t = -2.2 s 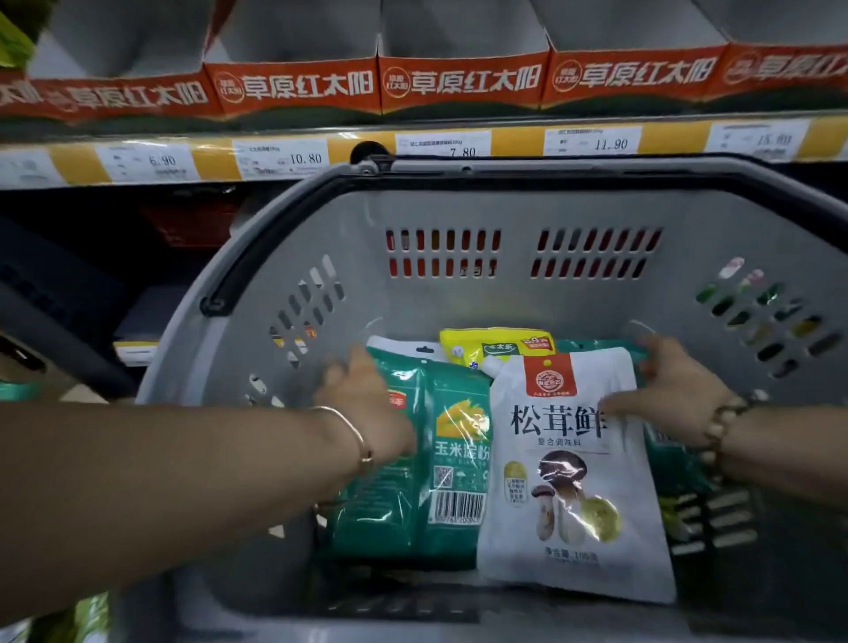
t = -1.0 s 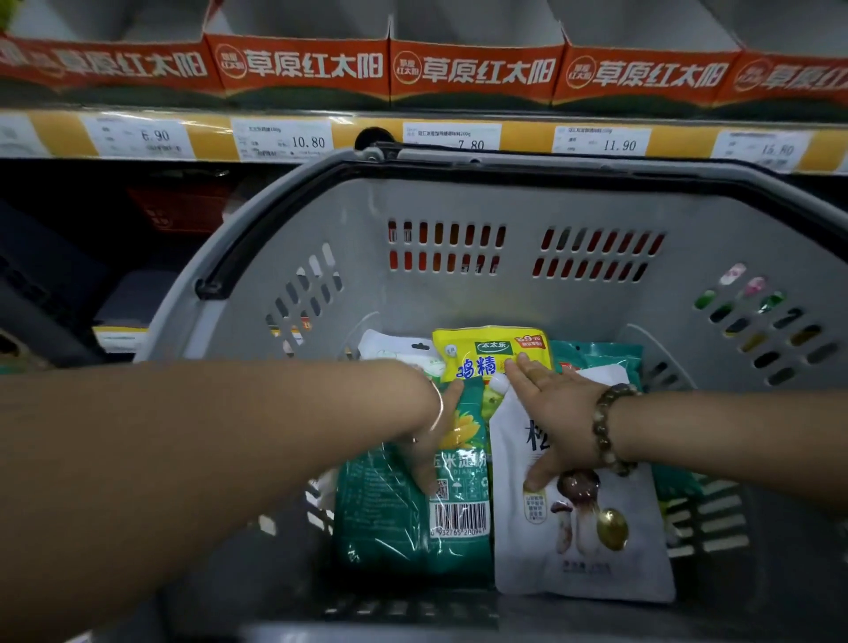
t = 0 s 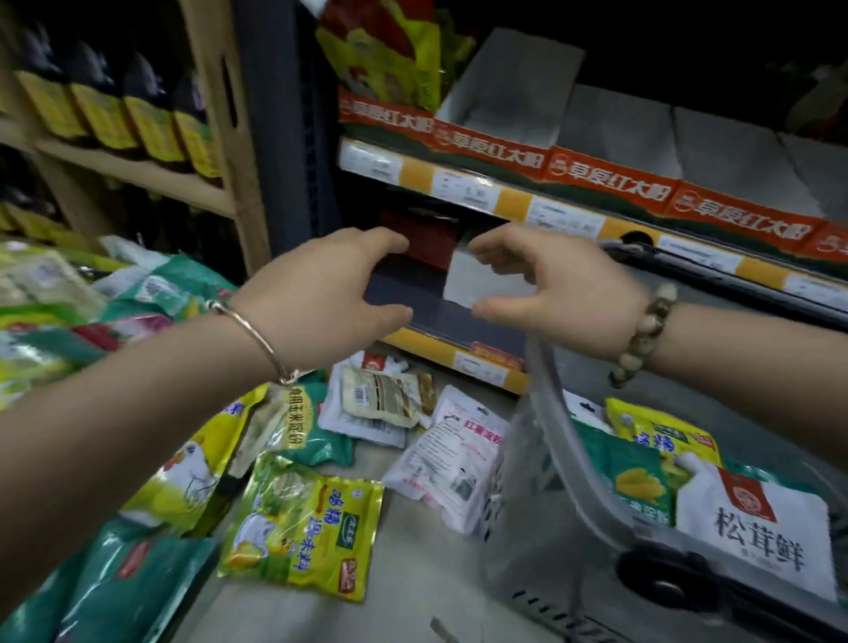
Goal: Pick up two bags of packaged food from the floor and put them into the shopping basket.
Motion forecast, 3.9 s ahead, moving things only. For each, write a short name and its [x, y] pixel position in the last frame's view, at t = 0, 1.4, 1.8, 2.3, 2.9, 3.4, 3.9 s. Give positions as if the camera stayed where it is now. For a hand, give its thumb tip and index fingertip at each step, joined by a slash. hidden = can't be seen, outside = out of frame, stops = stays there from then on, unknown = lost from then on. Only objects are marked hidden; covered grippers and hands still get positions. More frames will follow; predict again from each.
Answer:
yellow-green chicken bouillon bag: [305, 526] [296, 530] [301, 542] [166, 547] [80, 550] [97, 542] [80, 470]
yellow spouted pouch with cartoon chicken: [196, 457] [196, 457] [196, 457] [196, 457] [199, 422] [259, 439] [268, 402]
left hand: [408, 308]/[405, 230] [243, 569]/[244, 530] [244, 571]/[227, 541] [183, 546]/[181, 539] [93, 545]/[94, 549] [100, 540]/[102, 535] [68, 454]/[74, 463]
right hand: [451, 304]/[448, 239] [300, 528]/[326, 476] [308, 525]/[313, 515] [203, 491]/[208, 498] [181, 428]/[207, 443] [258, 445]/[282, 422] [265, 393]/[294, 379]

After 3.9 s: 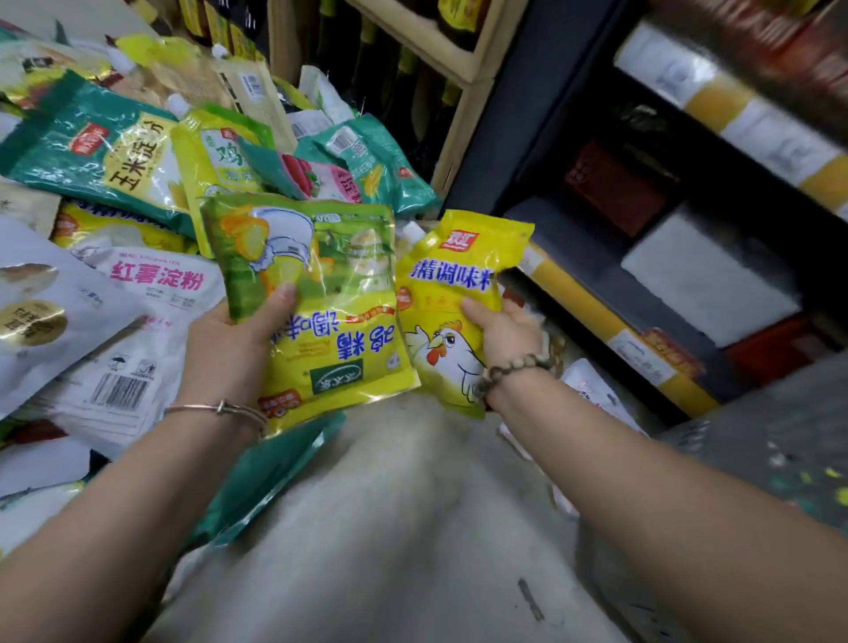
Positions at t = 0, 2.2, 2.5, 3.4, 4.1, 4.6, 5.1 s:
yellow-green chicken bouillon bag: [315, 308] hidden [811, 488] [796, 499] outside hidden hidden
yellow spouted pouch with cartoon chicken: [453, 308] outside outside outside outside hidden hidden
right hand: [458, 298]/[477, 293] outside outside outside outside [533, 301]/[539, 262] [444, 375]/[454, 371]

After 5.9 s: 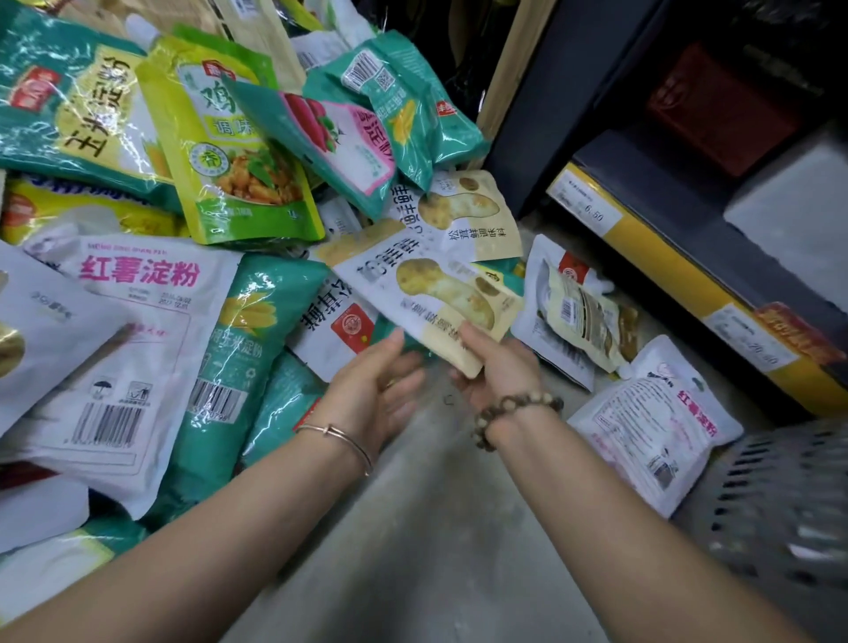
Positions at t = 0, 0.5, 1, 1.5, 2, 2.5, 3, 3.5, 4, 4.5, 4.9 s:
beige and white mushroom seasoning packet: [424, 285] [418, 353] [444, 358] [457, 376] [450, 315] [429, 291] [438, 288] [439, 289] [429, 284] [424, 244] [377, 147]
white and gold spouted mushroom seasoning pouch: [586, 318] [584, 313] [580, 309] [576, 342] [479, 406] [473, 379] [483, 376] [486, 378] [474, 373] [475, 349] [475, 295]
white spouted pouch with red label: [550, 308] [550, 308] [550, 308] [550, 308] [550, 308] [558, 308] [554, 310] [556, 309] [570, 313] [605, 339] [657, 280]
left hand: [406, 335]/[420, 336] [420, 356]/[426, 345] [434, 350]/[444, 345] [429, 332]/[458, 345] [488, 380]/[486, 374] [477, 350]/[474, 351] [488, 350]/[489, 347] [489, 351]/[491, 349] [483, 346]/[479, 342] [488, 318]/[479, 323] [473, 233]/[478, 251]
right hand: [454, 334]/[460, 331] [584, 356]/[591, 344] [595, 332]/[590, 310] [629, 312]/[608, 307] [529, 343]/[527, 337] [556, 314]/[607, 334] [554, 332]/[568, 354] [546, 322]/[552, 346] [573, 323]/[579, 337] [616, 368]/[630, 350] [700, 291]/[704, 285]

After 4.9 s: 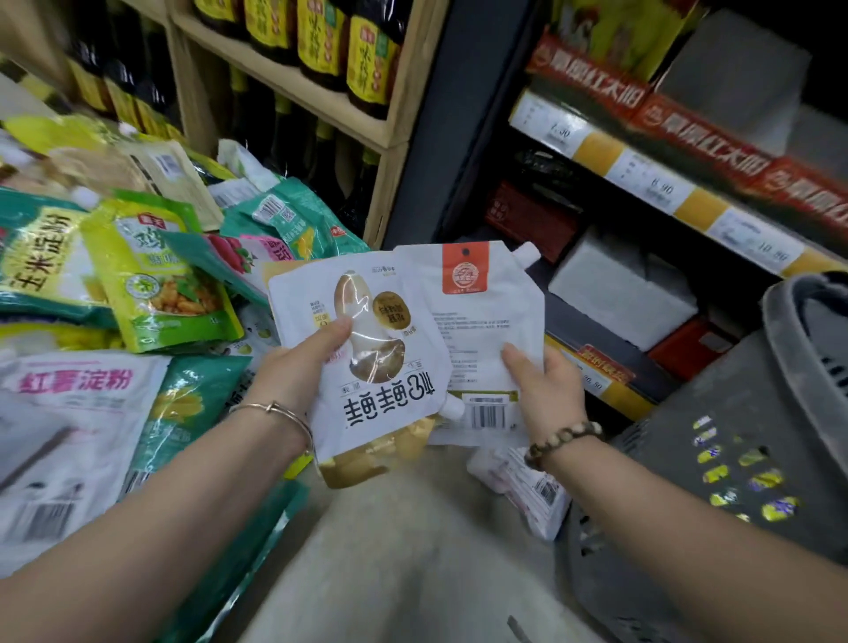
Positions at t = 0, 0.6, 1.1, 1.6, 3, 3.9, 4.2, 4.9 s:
beige and white mushroom seasoning packet: [281, 276] [396, 149] outside outside [788, 469] [784, 476] stops
white and gold spouted mushroom seasoning pouch: [368, 365] [543, 250] outside outside outside outside outside outside
white spouted pouch with red label: [477, 338] [699, 194] outside outside outside stops
left hand: [354, 322]/[360, 333] [469, 213]/[474, 212] outside/[832, 182] outside [752, 421]/[743, 413] outside outside [769, 266]/[764, 223]
right hand: [506, 342]/[504, 338] [717, 193]/[706, 199] outside outside [841, 554]/outside [846, 540]/outside outside [809, 284]/[806, 228]

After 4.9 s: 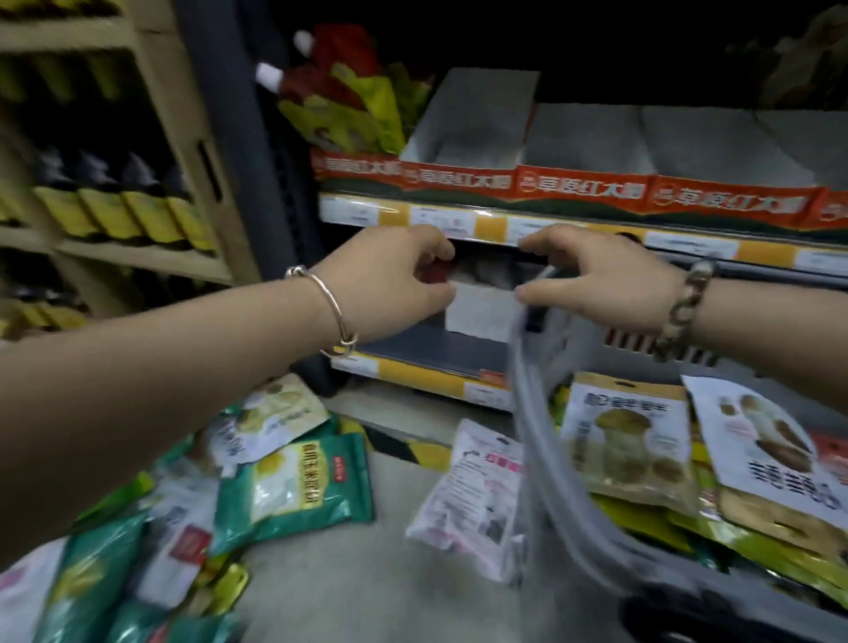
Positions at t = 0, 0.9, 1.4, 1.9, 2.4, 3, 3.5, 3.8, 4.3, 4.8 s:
green corn starch bag with yellow label: [294, 484] [294, 484] [293, 489] [300, 549] [268, 563] [281, 578] [253, 597] [237, 606] [244, 603] [229, 535]
white and pink sweet potato starch bag: [474, 497] [474, 497] [474, 497] [474, 497] [474, 497] [466, 487] [439, 502] [381, 544] [391, 541] [333, 466]
left hand: [442, 287]/[445, 249] [246, 510]/[248, 480] [208, 594]/[222, 554] [197, 606]/[208, 577] [242, 555]/[253, 543] [264, 564]/[260, 554] [236, 586]/[233, 577] [220, 596]/[218, 588] [229, 593]/[226, 586] [201, 521]/[201, 513]
right hand: [494, 284]/[498, 233] [292, 499]/[311, 470] [277, 464]/[291, 442] [304, 522]/[319, 511] [301, 532]/[301, 534] [430, 505]/[461, 472] [400, 563]/[414, 512] [362, 595]/[373, 542] [399, 538]/[414, 536] [355, 455]/[350, 434]

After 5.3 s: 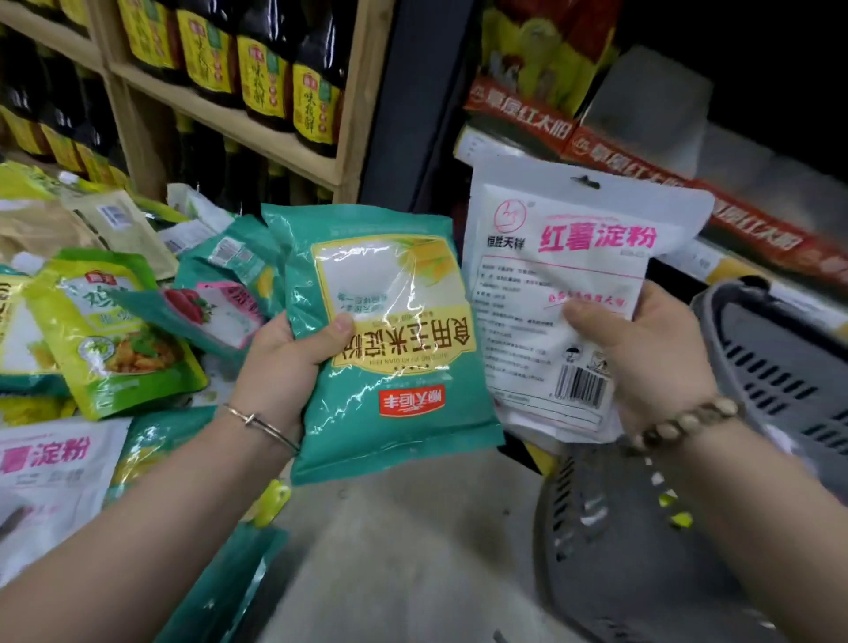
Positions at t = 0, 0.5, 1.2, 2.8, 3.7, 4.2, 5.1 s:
green corn starch bag with yellow label: [387, 338] [620, 303] [766, 445] [698, 526] hidden hidden hidden
white and pink sweet potato starch bag: [567, 294] [842, 233] outside outside hidden hidden hidden
white and pink sweet potato starch bag: [50, 484] [50, 484] [50, 484] [50, 484] [50, 484] [50, 484] [8, 543]
left hand: [354, 323]/[356, 309] [590, 278]/[611, 264] [779, 397]/[775, 399] [745, 497]/[706, 440] [265, 375]/[261, 297] outside outside
right hand: [561, 301]/[568, 283] outside outside [765, 548]/[763, 439] [351, 344]/[332, 298] [132, 492]/[137, 471] [14, 528]/[41, 528]

